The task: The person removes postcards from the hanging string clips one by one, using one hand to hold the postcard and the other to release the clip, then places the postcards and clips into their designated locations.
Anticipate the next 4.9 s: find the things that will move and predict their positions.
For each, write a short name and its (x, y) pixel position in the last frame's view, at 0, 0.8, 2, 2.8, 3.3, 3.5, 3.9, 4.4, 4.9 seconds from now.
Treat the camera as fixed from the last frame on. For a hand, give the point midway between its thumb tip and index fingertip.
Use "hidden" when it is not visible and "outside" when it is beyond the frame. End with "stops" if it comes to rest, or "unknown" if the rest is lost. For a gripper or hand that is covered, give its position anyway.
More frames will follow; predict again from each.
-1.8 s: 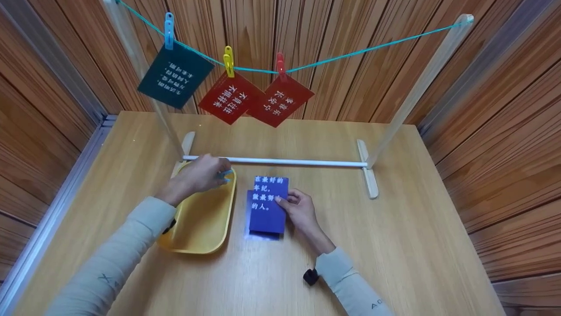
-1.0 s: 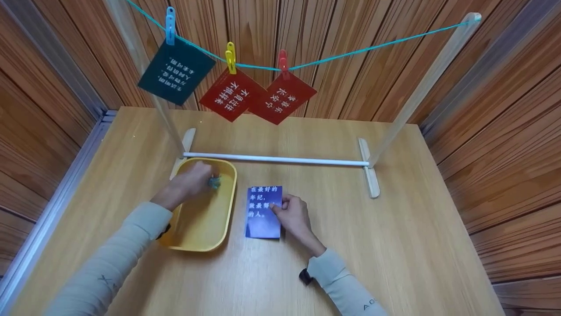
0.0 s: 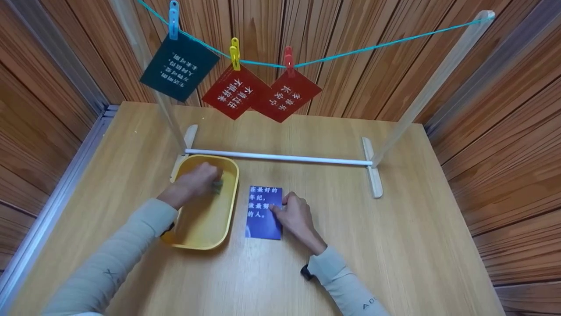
left hand: (219, 185) (217, 186) (228, 182) (252, 169) (258, 140) (264, 129) (275, 106) (283, 85) (290, 71)
right hand: (281, 206) (280, 207) (287, 193) (292, 170) (297, 160) (299, 154) (297, 143) (295, 132) (297, 121)

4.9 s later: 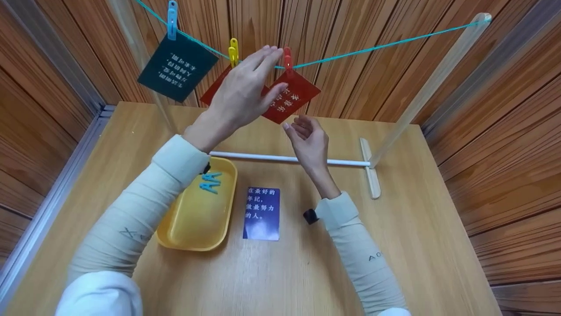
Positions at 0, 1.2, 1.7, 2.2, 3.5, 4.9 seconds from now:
red postcard with six characters: (289, 97) (287, 98) (285, 99) (285, 101) (286, 100) (289, 116)
red clothespin: (288, 61) (287, 57) (288, 55) (289, 54) (291, 45) (280, 69)
left hand: (289, 72) (297, 60) (299, 61) (303, 60) (306, 45) (292, 72)
right hand: (296, 122) (295, 105) (299, 104) (299, 105) (301, 106) (304, 123)

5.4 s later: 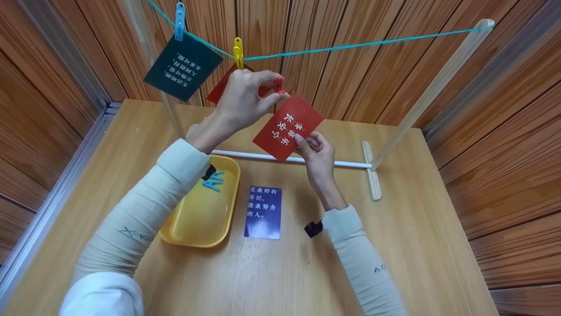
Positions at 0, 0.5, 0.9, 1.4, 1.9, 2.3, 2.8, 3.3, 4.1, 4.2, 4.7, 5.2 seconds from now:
red postcard with six characters: (288, 128) (281, 141) (278, 151) (274, 161) (272, 168) (270, 173) (272, 179) (271, 188) (266, 205) (265, 206) stops
red clothespin: (280, 85) (274, 94) (268, 103) (263, 115) (255, 123) (246, 133) (237, 143) (230, 155) (223, 177) (222, 179) (218, 185) (216, 192)
left hand: (290, 88) (284, 98) (279, 106) (274, 117) (268, 125) (259, 136) (249, 147) (240, 158) (232, 181) (232, 183) (227, 191) (222, 195)
right hand: (303, 134) (296, 147) (293, 155) (288, 166) (286, 171) (285, 176) (286, 181) (286, 187) (281, 201) (281, 202) (279, 205) (282, 207)

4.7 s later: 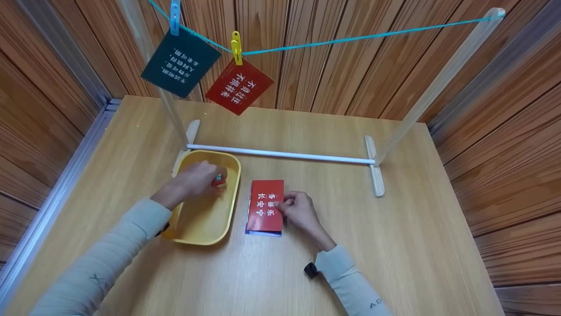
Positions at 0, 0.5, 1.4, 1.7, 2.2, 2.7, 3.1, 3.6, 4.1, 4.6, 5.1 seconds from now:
red clothespin: (218, 183) (216, 189) (214, 192) stops
left hand: (227, 188) (222, 193) (221, 193) (221, 194) (220, 193) (220, 193) (222, 190) (227, 171) (230, 134) (233, 92) (241, 54)
right hand: (280, 202) (283, 204) (283, 206) (283, 206) (284, 207) (285, 201) (284, 193) (281, 186) (278, 179) (274, 169) (268, 158)

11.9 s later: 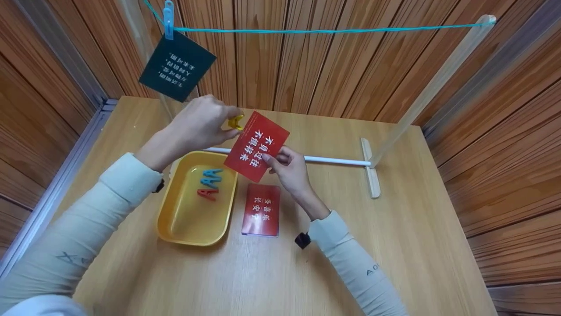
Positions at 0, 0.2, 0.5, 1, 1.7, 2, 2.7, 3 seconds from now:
red postcard with eight characters: (257, 147) (256, 153) (257, 159) (257, 171) (263, 185) (265, 194) (264, 205) (263, 208)
yellow clothespin: (235, 123) (234, 131) (233, 134) (230, 152) (224, 168) (220, 178) (218, 199) (216, 205)
left hand: (246, 127) (246, 136) (245, 140) (244, 156) (235, 173) (226, 186) (225, 201) (222, 204)
right hand: (269, 153) (269, 158) (270, 163) (271, 175) (276, 186) (278, 194) (278, 203) (276, 204)

